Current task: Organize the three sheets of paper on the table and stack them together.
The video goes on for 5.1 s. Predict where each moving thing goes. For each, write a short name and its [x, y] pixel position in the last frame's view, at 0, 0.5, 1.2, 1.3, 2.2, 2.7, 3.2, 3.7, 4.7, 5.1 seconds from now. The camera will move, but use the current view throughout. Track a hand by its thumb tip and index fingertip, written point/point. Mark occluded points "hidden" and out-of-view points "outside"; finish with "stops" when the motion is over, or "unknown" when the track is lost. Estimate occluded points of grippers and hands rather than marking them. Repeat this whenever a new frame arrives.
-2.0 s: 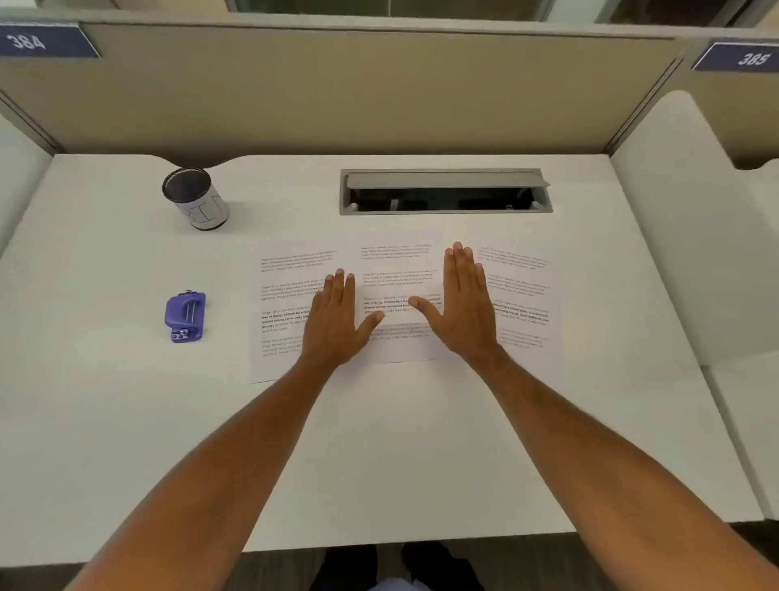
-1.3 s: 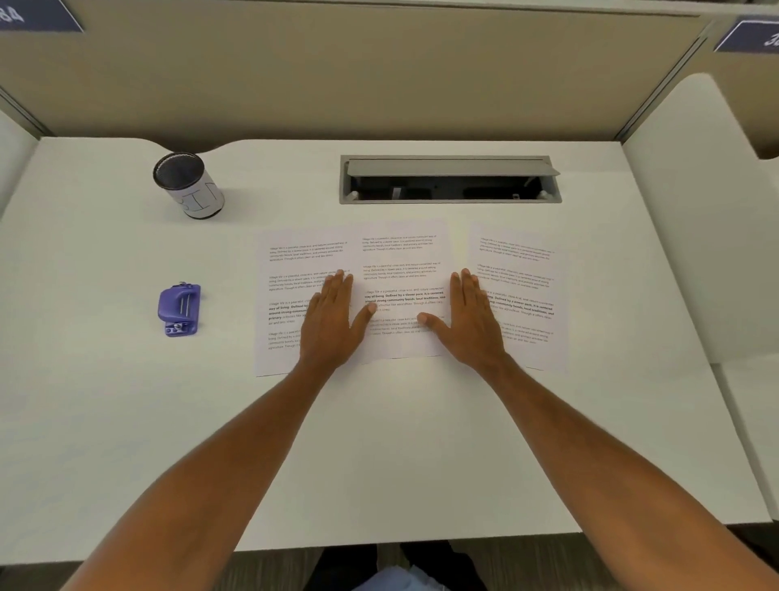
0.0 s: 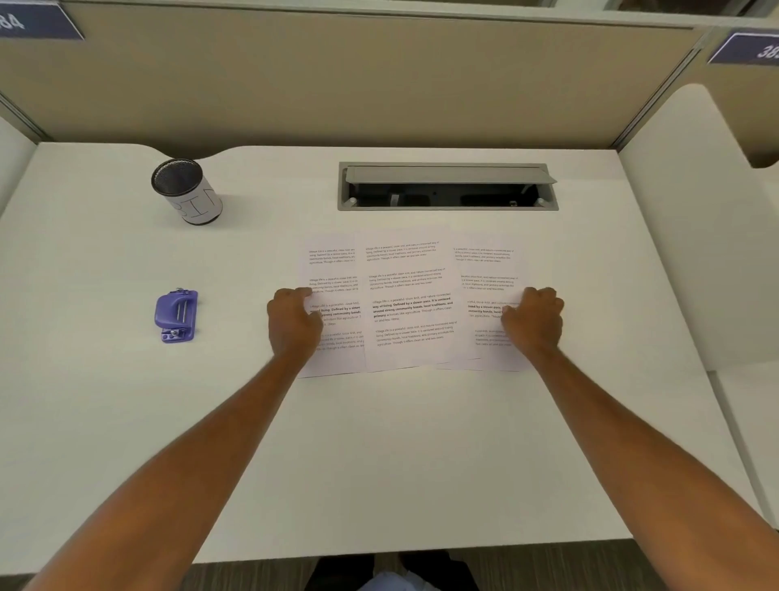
printed paper sheet: [409, 296] [418, 294] [424, 295] [425, 296] [430, 297] [421, 296] [423, 297] [420, 295] [426, 290] [427, 293]
printed paper sheet: [336, 303] [349, 302] [363, 297] [365, 298] [377, 305] hidden hidden hidden hidden hidden
left hand: [312, 314]/[306, 293] [341, 314]/[331, 292] [366, 314]/[355, 299] [370, 313]/[357, 295] [364, 299]/[362, 291] [378, 300]/[375, 294] [393, 334]/[390, 313] [400, 337]/[391, 319] stops
right hand: [514, 313]/[528, 306] [493, 307]/[502, 302] [480, 298]/[488, 300] [478, 299]/[487, 300] [496, 299]/[505, 295] [472, 294]/[476, 296] [472, 303]/[492, 295] [463, 280]/[464, 299] [472, 244]/[442, 261] [462, 259]/[454, 274]

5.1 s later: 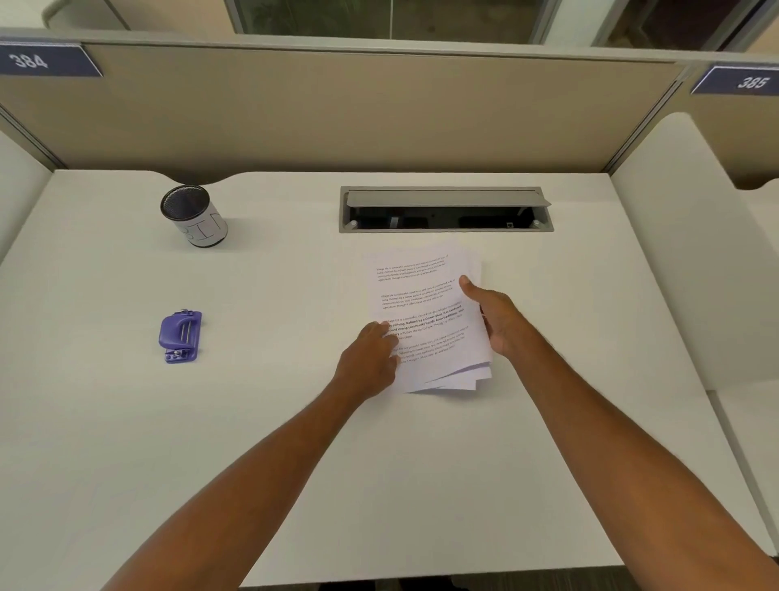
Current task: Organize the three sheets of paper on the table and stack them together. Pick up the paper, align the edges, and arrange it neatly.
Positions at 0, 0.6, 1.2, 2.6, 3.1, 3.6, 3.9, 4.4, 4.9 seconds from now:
printed paper sheet: [425, 314] [417, 306] [411, 300] [422, 290] [381, 231] [406, 259] [415, 290] [414, 307] [414, 283]
left hand: [394, 356]/[393, 341] [376, 316]/[349, 304] [381, 296]/[374, 276] [391, 290]/[385, 270] [364, 261]/[351, 240] [350, 278]/[338, 258] [343, 284]/[340, 268] [363, 301]/[356, 287] [358, 287]/[349, 268]
right hand: [459, 280]/[452, 295] [461, 314]/[459, 297] [461, 316]/[454, 283] [445, 307]/[455, 283] [473, 305]/[476, 297] [466, 298]/[473, 276] [481, 299]/[485, 279] [466, 317]/[471, 297] [476, 317]/[480, 298]

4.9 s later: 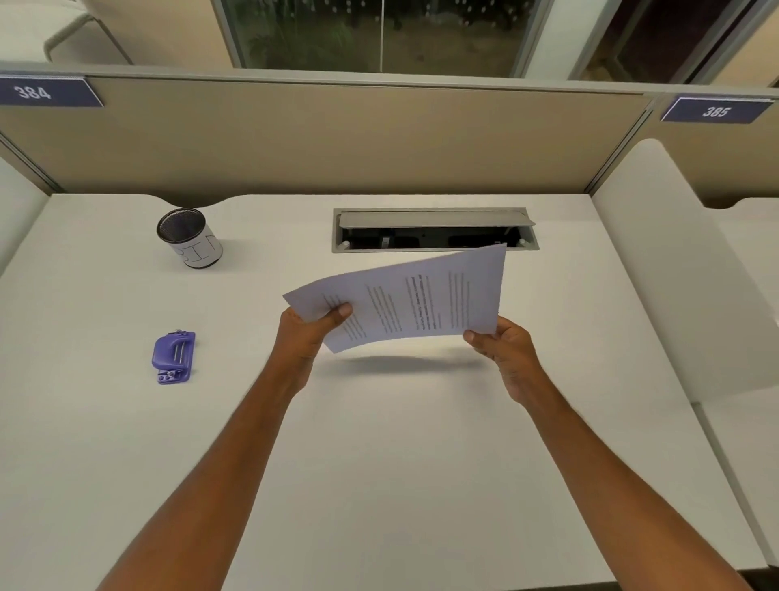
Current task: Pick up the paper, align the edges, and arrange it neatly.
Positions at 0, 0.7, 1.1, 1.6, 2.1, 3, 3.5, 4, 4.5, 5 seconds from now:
printed paper sheet: [404, 301] [422, 273] [411, 293] [405, 311] [369, 246] [405, 265] [397, 317] [406, 329] [397, 273] [410, 275]
left hand: [350, 306]/[341, 287] [352, 321]/[347, 309] [380, 305]/[377, 291] [378, 315]/[374, 299] [352, 285]/[344, 261] [329, 292]/[325, 274] [339, 309]/[336, 293] [352, 330]/[348, 315] [342, 313]/[336, 290] [353, 324]/[344, 306]
right hand: [465, 334]/[468, 315] [443, 308]/[454, 280] [435, 307]/[439, 288] [424, 326]/[431, 304] [454, 322]/[455, 308] [473, 310]/[482, 287] [466, 315]/[468, 299] [454, 343]/[460, 325] [462, 311]/[463, 295] [430, 314]/[440, 289]

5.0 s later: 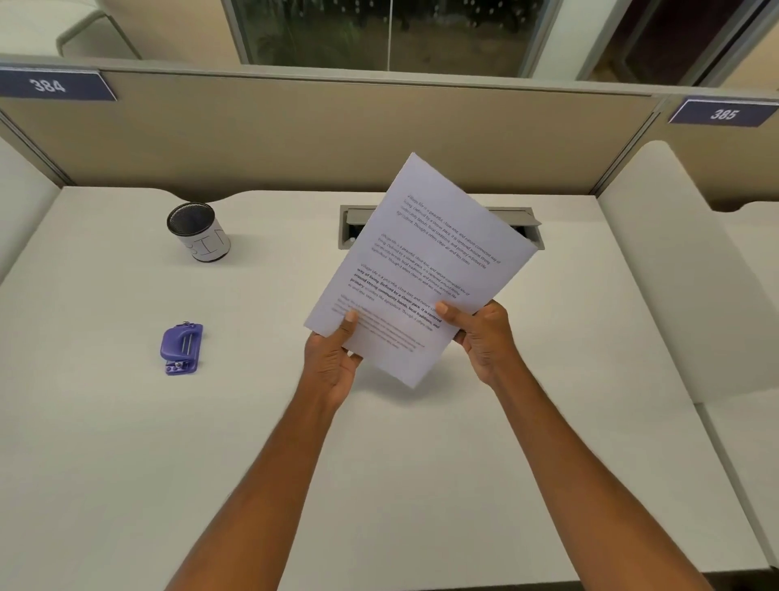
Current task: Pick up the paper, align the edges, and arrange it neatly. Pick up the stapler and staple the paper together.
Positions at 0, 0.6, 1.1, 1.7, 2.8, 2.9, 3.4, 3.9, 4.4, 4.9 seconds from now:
printed paper sheet: [417, 271] [408, 331] [399, 346] [406, 347] [405, 337] [410, 336] [446, 342] [448, 352] stops
purple hole punch: [181, 347] [181, 347] [181, 347] hidden [225, 343] [248, 344] [350, 349] [375, 352] stops
left hand: [360, 318]/[351, 301] [369, 335]/[371, 325] [351, 346]/[354, 340] [189, 332]/[191, 324] [222, 336]/[223, 337] [247, 337]/[247, 338] [347, 341]/[344, 343] [373, 346]/[372, 347] [373, 343]/[366, 344] [375, 345]/[365, 345]
right hand: [437, 309]/[447, 285] [437, 340]/[438, 321] [430, 352]/[432, 339] [430, 352]/[433, 338] [430, 345]/[433, 331] [435, 344]/[437, 330] [471, 349]/[473, 336] [475, 357]/[476, 344] stops

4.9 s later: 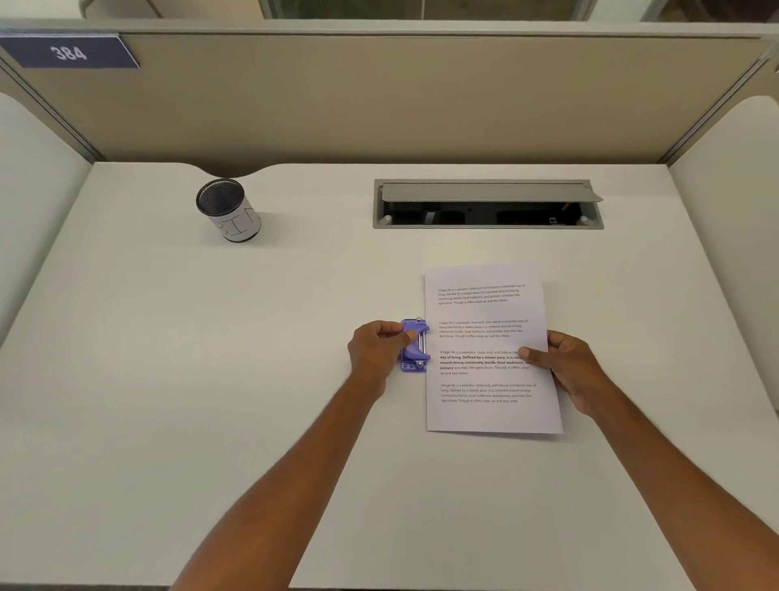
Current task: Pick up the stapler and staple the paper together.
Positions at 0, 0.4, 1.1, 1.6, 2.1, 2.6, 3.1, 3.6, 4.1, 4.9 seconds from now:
printed paper sheet: [489, 346] [475, 343] [476, 345] [475, 345] [472, 348] [472, 348] [472, 348] [472, 349] [501, 345] [596, 334]
left hand: [413, 335]/[403, 334] [413, 332]/[396, 331] [414, 335]/[396, 332] [420, 330]/[397, 332] [420, 337]/[355, 312] [421, 340]/[335, 306] [419, 340]/[347, 305] [411, 332]/[393, 331] [404, 338]/[404, 347] [520, 318]/[522, 322]
right hand: [519, 353]/[520, 338] [504, 351]/[506, 336] [504, 352]/[505, 338] [503, 353]/[504, 339] [513, 335]/[521, 337] [522, 337]/[524, 340] [523, 352]/[526, 349] [521, 356]/[524, 353] [553, 357]/[556, 353] [657, 349]/[658, 342]

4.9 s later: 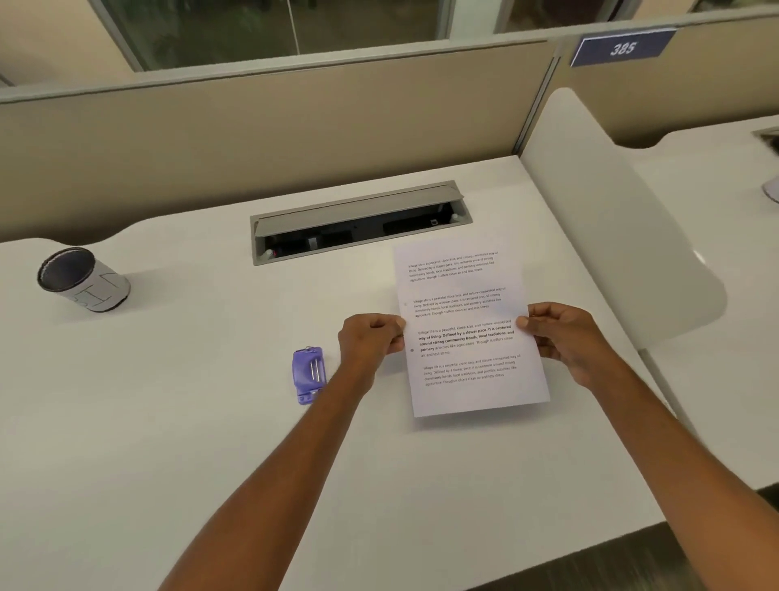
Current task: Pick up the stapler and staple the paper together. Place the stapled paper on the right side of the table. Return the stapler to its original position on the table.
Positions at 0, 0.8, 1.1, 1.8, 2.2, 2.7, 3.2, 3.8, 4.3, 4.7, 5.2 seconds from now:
printed paper sheet: [467, 323] [528, 286] [524, 286] [520, 281] [520, 281] [520, 281] [520, 281] [520, 281] [520, 281] hidden hidden
purple hole punch: [309, 374] [309, 374] [309, 374] [309, 374] [309, 374] [306, 376] [310, 374] [272, 371] [130, 404] [66, 425] [69, 426]
left hand: [398, 325]/[401, 328] [480, 289]/[479, 290] [480, 290]/[481, 289] [437, 305]/[446, 304] [309, 321]/[307, 317] [296, 374]/[298, 382] [306, 369]/[306, 376] [262, 366]/[267, 365] [114, 400]/[123, 396] [54, 422]/[60, 414] [59, 417]/[62, 417]
right hand: [519, 324]/[520, 317] [569, 273]/[574, 265] [571, 271]/[574, 263] [503, 284]/[503, 274] [379, 332]/[376, 325] [329, 374]/[324, 381] [331, 371]/[323, 376] [292, 370]/[283, 371] [155, 400]/[145, 401] [97, 422]/[69, 424] [96, 425]/[68, 429]

